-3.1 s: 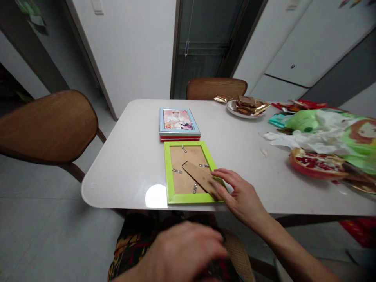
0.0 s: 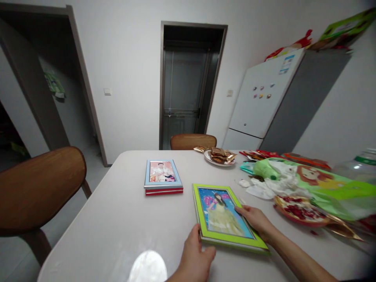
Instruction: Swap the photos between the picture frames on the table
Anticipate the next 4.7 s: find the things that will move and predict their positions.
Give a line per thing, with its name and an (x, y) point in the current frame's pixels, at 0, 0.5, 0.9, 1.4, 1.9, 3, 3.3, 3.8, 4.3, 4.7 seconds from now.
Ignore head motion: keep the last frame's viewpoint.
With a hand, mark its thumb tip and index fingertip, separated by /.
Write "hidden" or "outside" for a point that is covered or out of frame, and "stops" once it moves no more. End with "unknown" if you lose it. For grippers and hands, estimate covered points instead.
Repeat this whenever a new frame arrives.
green picture frame: (224, 215) (214, 210) stops
light blue picture frame: (162, 173) (162, 173) (160, 173) (139, 182) (140, 184) (146, 261) (150, 257) (144, 250) (144, 251) (147, 252)
red picture frame: (164, 191) (164, 191) (164, 191) (138, 205) (140, 184) stops
brown backing board with stand: hidden hidden hidden hidden hidden (144, 258) (148, 252) (141, 247) stops
pink photo of a child in white: (162, 172) (162, 172) (161, 173) (139, 181) (141, 182) hidden hidden hidden hidden hidden
left hand: (217, 252)/(212, 224) (158, 196)/(152, 186) (147, 184)/(147, 181) (125, 198)/(121, 193) (125, 200)/(123, 196) (126, 248)/(126, 225) (124, 243)/(121, 221) (124, 236)/(124, 218) stops
right hand: (232, 207)/(230, 211) (209, 190)/(211, 186) (174, 180)/(175, 178) (155, 191)/(156, 189) (157, 188)/(158, 189) unknown

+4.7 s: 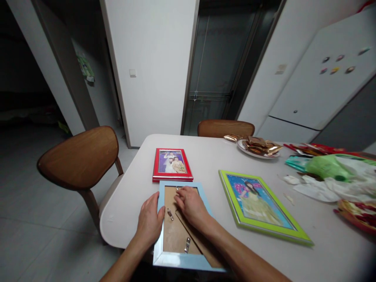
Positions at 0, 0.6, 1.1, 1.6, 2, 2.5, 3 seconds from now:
light blue picture frame: (184, 223) (186, 221) (184, 223) (184, 222) (187, 226) (187, 222) (200, 218)
brown backing board with stand: (184, 220) (185, 219) (184, 220) (184, 219) (178, 213) (139, 216) (145, 205)
cream printed paper insert: hidden hidden hidden hidden hidden (187, 219) (199, 216)
left hand: (161, 206)/(160, 193) (165, 207)/(161, 192) (164, 207)/(161, 193) (164, 206)/(160, 193) (164, 200)/(164, 196) (123, 205)/(120, 202) unknown
right hand: (176, 197)/(175, 198) (184, 205)/(177, 195) (187, 241)/(182, 233) (189, 229)/(185, 210) (186, 224)/(182, 208) (209, 214)/(208, 199) (224, 208)/(223, 186)

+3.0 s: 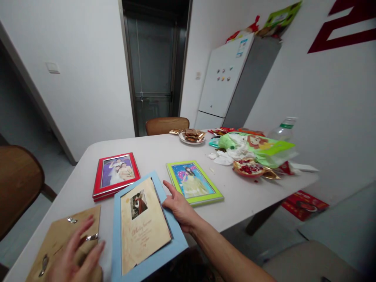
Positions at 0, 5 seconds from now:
light blue picture frame: (144, 225) (145, 238)

